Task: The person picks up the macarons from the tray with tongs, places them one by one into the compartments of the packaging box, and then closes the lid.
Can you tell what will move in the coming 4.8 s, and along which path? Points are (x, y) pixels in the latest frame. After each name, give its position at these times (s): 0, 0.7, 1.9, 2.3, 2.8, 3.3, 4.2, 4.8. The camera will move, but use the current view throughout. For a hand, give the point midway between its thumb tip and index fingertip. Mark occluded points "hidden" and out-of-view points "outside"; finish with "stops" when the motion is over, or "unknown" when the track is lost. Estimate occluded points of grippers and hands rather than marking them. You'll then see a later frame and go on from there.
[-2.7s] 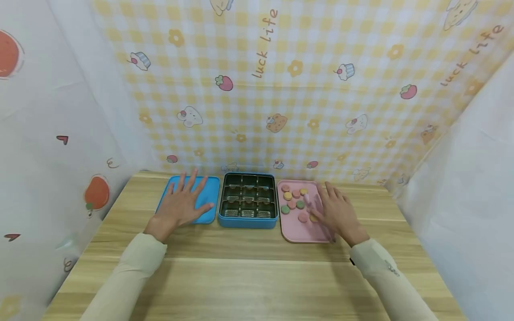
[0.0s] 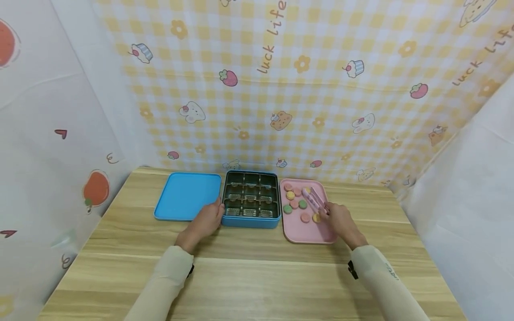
pink tongs: (315, 200) (299, 185) (255, 183) (250, 184) (248, 185) (247, 186) (274, 180) (301, 197)
yellow macaron: (306, 190) (291, 174) (246, 175) (240, 177) (238, 178) (237, 179) (235, 183) (235, 183)
right hand: (320, 209) (304, 200) (260, 196) (255, 198) (252, 198) (252, 198) (283, 197) (306, 211)

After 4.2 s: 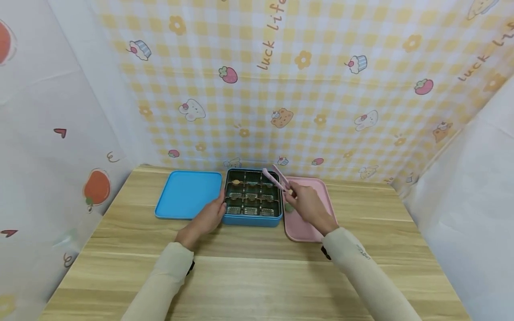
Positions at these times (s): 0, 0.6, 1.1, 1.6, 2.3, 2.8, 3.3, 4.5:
pink tongs: (275, 178) (302, 195) (303, 200) (302, 200) (302, 197) (302, 187) (290, 183) (267, 184)
yellow macaron: (292, 192) (292, 192) (292, 192) (291, 191) (291, 187) (290, 178) (278, 172) (257, 175)
right hand: (284, 195) (307, 209) (309, 216) (308, 216) (309, 212) (310, 204) (297, 198) (277, 198)

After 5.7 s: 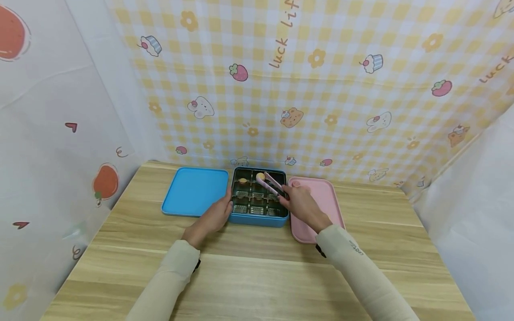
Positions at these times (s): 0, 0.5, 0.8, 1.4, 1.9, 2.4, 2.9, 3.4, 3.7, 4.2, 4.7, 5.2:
pink tongs: (271, 185) (272, 185) (278, 182) (305, 193) (325, 210) (337, 225) (338, 227) (340, 227) (340, 220) (337, 208) (323, 202) (311, 197)
yellow macaron: (326, 219) (326, 219) (326, 219) (326, 219) (326, 219) (326, 219) (325, 218) (326, 215) (327, 208) (323, 197) (310, 191) (298, 186)
right hand: (278, 197) (280, 197) (288, 197) (312, 204) (337, 223) (352, 237) (353, 239) (352, 237) (353, 232) (349, 222) (335, 215) (322, 209)

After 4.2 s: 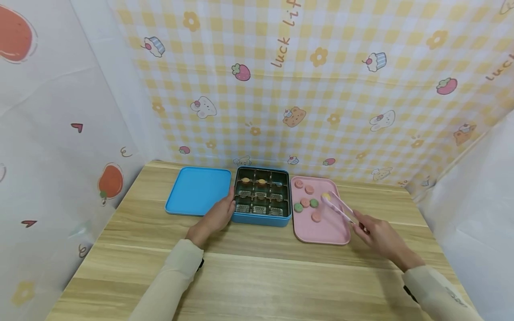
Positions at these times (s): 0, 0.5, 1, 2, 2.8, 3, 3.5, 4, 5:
pink tongs: (340, 208) (325, 202) (314, 196) (296, 190) (289, 188) (288, 187) (287, 186) (307, 178) (308, 191)
yellow macaron: (325, 196) (312, 190) (300, 185) (283, 180) (278, 179) (277, 178) (278, 184) stops
right hand: (352, 221) (338, 215) (324, 208) (302, 197) (294, 199) (293, 197) (293, 197) (313, 193) (312, 204)

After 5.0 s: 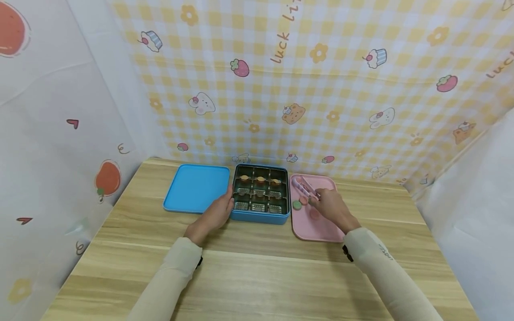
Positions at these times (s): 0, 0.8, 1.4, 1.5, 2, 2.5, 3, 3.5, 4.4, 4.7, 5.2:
pink tongs: (307, 189) (308, 184) (297, 180) (295, 179) (286, 182) (276, 185) (266, 187) (259, 190) (254, 193) (256, 191) (274, 188)
pink macaron: (298, 181) (298, 175) (287, 170) (285, 171) (276, 173) (266, 176) (255, 179) (248, 184) (242, 191) stops
right hand: (311, 201) (313, 197) (303, 195) (302, 196) (294, 197) (284, 199) (272, 197) (266, 200) (261, 202) (263, 201) (281, 199)

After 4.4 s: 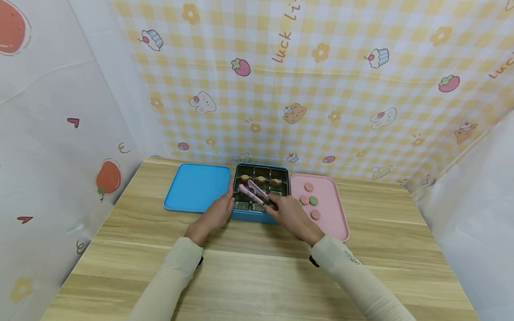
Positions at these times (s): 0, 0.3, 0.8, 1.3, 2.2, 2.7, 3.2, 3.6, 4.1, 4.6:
pink tongs: (255, 193) (257, 191) (275, 187) (301, 189) (322, 206) (321, 206) (319, 205) (318, 205) (317, 198) (314, 193)
pink macaron: (304, 200) (304, 200) (304, 200) (304, 200) (304, 200) (305, 199) (304, 198) (304, 197) (303, 189) (301, 183)
right hand: (261, 202) (264, 201) (282, 199) (307, 199) (331, 214) (331, 214) (328, 211) (326, 212) (326, 207) (324, 203)

